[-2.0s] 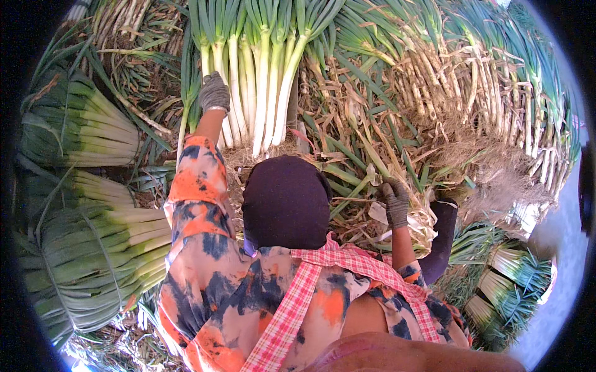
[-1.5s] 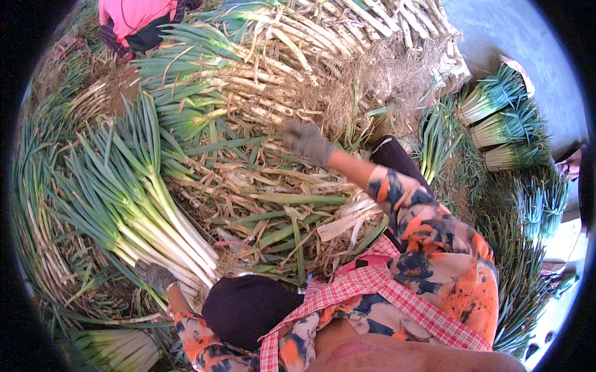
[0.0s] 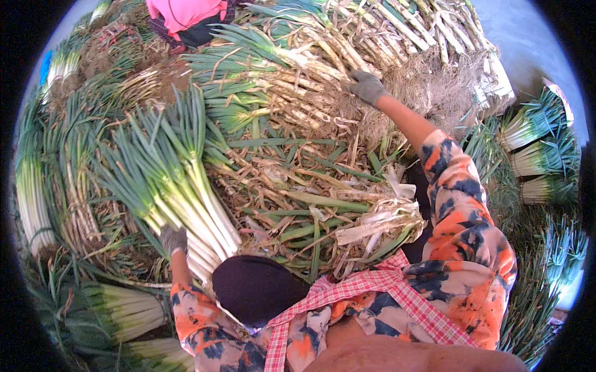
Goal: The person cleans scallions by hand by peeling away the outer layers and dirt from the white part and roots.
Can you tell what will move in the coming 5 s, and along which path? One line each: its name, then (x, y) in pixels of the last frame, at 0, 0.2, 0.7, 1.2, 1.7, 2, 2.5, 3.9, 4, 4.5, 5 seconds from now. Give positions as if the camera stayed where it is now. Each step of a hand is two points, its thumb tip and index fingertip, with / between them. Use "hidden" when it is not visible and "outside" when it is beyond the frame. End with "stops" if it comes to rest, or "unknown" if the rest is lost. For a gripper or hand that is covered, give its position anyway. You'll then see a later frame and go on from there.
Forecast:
long slender scallion: (305, 63) (312, 73) (262, 135) (304, 97) (286, 144) (293, 149) (258, 153) (292, 140) (295, 139) (291, 144) (245, 159)
left hand: (183, 223)/(169, 220) (219, 177)/(212, 167) (268, 123)/(262, 117) (356, 226)/(354, 220) (278, 128)/(276, 127) (289, 132)/(287, 137) (247, 131)/(242, 135) (284, 136)/(291, 132) (283, 134)/(288, 131) (285, 134)/(286, 123) (201, 128)/(205, 139)
right hand: (346, 85)/(354, 76) (354, 119)/(359, 105) (346, 222)/(331, 201) (351, 179)/(347, 165) (346, 204)/(343, 189) (313, 172)/(308, 153) (358, 199)/(353, 187) (333, 164)/(327, 157) (339, 167)/(339, 155) (339, 155)/(337, 156) (365, 209)/(366, 203)

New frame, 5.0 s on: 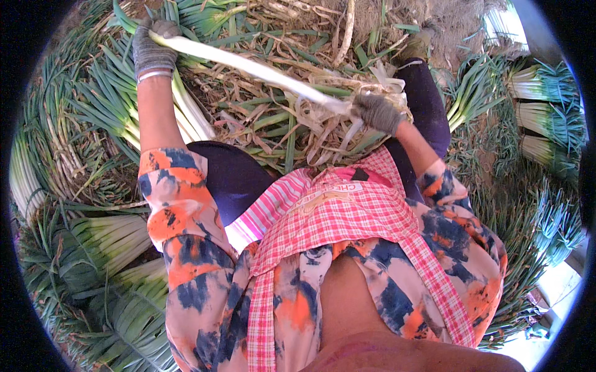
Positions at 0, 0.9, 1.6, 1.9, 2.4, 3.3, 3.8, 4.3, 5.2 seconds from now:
long slender scallion: (205, 52) (153, 87) (155, 86) hidden hidden hidden hidden hidden hidden
thin curved scallion: (350, 19) (350, 19) (350, 19) (350, 19) (350, 19) outside (274, 1) outside (195, 47)
left hand: (144, 21)/(148, 31) (91, 76)/(99, 77) (154, 102)/(148, 100) (154, 108)/(150, 110) (175, 134)/(166, 133) (224, 24)/(220, 16) outside (327, 130)/(326, 117) (135, 40)/(139, 46)
right hand: (354, 110)/(355, 105) (333, 130)/(331, 124) (355, 149)/(355, 145) (337, 144)/(337, 135) (357, 33)/(360, 34) (367, 100)/(366, 91) (355, 123)/(351, 102) (338, 59)/(338, 48) (375, 158)/(370, 143)

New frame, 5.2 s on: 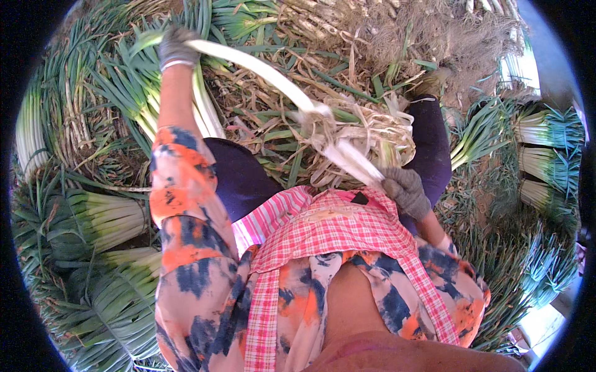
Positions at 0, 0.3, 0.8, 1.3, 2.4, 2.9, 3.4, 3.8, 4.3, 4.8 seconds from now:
thin curved scallion: (223, 52) (230, 40) (152, 81) (164, 116) hidden hidden hidden hidden hidden hidden
left hand: (170, 31)/(173, 38) (173, 20)/(181, 20) (111, 55)/(108, 47) (178, 122)/(169, 123) (218, 152)/(217, 152) (210, 128)/(180, 129) (214, 132)/(187, 131) (198, 117)/(180, 118) outside (312, 46)/(306, 32)
right hand: (380, 181)/(376, 167) (340, 125)/(351, 91) (271, 107)/(272, 87) (311, 134)/(311, 127) (321, 156)/(320, 151) (337, 83)/(335, 76) outside (363, 95)/(374, 82) (362, 129)/(375, 114) (384, 110)/(388, 97)

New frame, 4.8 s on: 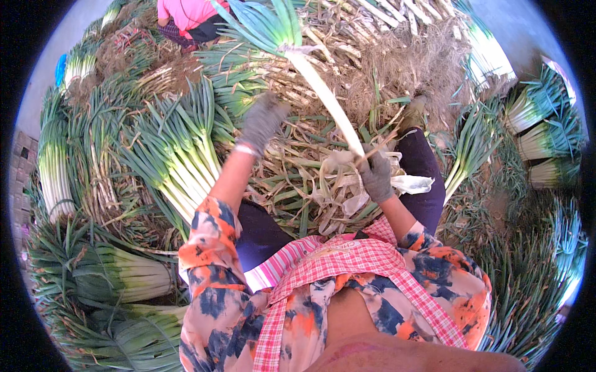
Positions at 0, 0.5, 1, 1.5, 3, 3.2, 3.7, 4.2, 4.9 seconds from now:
thick scallion with fanned leaves: (300, 63) (291, 89) (303, 85) (289, 86) (284, 74) (267, 96) (255, 108) (258, 104) (224, 121)
left hand: (295, 116)/(291, 105) (272, 80)/(270, 78) (293, 84)/(297, 89) (280, 89)/(289, 85) (298, 108)/(304, 106) (255, 76)/(261, 78) (236, 86)/(241, 90) (229, 84)/(246, 85) (174, 106)/(188, 99)
right hand: (362, 156)/(365, 144) (350, 191)/(347, 183) (361, 173)/(371, 159) (352, 171)/(360, 154) (349, 155)/(353, 135) (340, 154)/(343, 142) (344, 161)/(341, 160) (287, 108)/(291, 102) (337, 176)/(331, 165)

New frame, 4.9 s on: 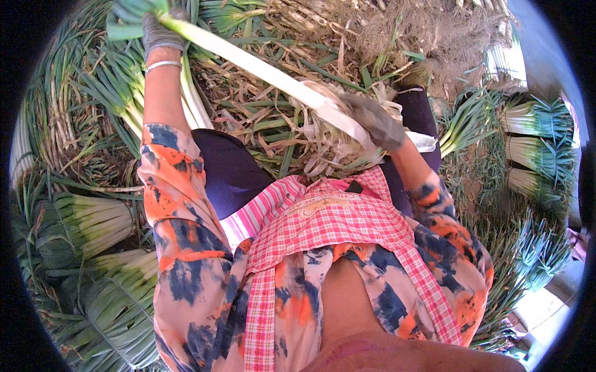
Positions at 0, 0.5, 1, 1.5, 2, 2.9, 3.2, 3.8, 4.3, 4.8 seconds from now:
thick scallion with fanned leaves: (200, 37) (181, 54) (186, 56) (181, 55) (205, 31) (155, 69) (173, 74) (171, 63) stops
scallion with brown-stained stalk: hidden hidden hidden hidden hidden hidden hidden outside outside (378, 8)
left hand: (140, 20)/(160, 11) (130, 41)/(146, 34) (131, 39)/(147, 33) (135, 38)/(150, 33) (167, 3)/(187, 1) (164, 64)/(158, 64) (185, 88)/(169, 86) (199, 109)/(179, 94) (199, 112)/(180, 99) (201, 119)/(189, 103)
right hand: (343, 118)/(334, 102) (376, 129)/(385, 101) (351, 123)/(346, 112) (360, 140)/(359, 136) (258, 101)/(258, 72) (290, 139)/(291, 128) (295, 144)/(296, 136) (330, 33)/(333, 32) outside (381, 78)/(372, 83)

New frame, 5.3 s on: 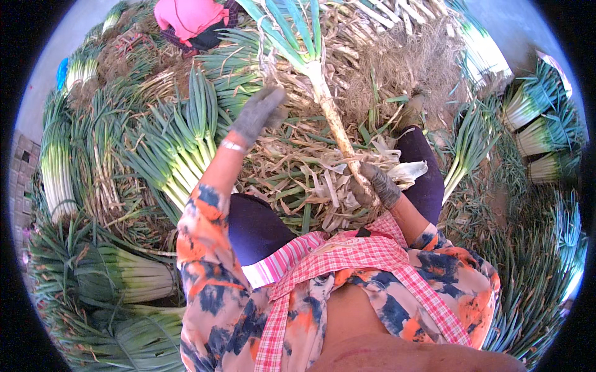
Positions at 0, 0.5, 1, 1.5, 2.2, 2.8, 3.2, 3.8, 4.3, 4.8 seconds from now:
scallion with brown-stained stalk: (318, 82) (286, 99) (315, 75) (303, 107) (329, 98) (292, 112) (280, 111) (275, 111) (276, 112) (283, 117)
left hand: (282, 93)/(281, 93) (278, 82)/(278, 85) (344, 197)/(347, 192) (254, 73)/(237, 72) (292, 97)/(291, 97) (284, 97)/(290, 102) (281, 95)/(280, 101) (268, 94)/(273, 98) (269, 94)/(273, 93) (285, 91)/(286, 87)
right hand: (364, 165)/(349, 171) (336, 184)/(337, 179) (348, 147)/(347, 144) (367, 183)/(365, 176) (374, 189)/(370, 195) (312, 126)/(315, 122) (322, 124)/(323, 114) (358, 53)/(358, 55) (313, 122)/(313, 102) (271, 46)/(264, 39)

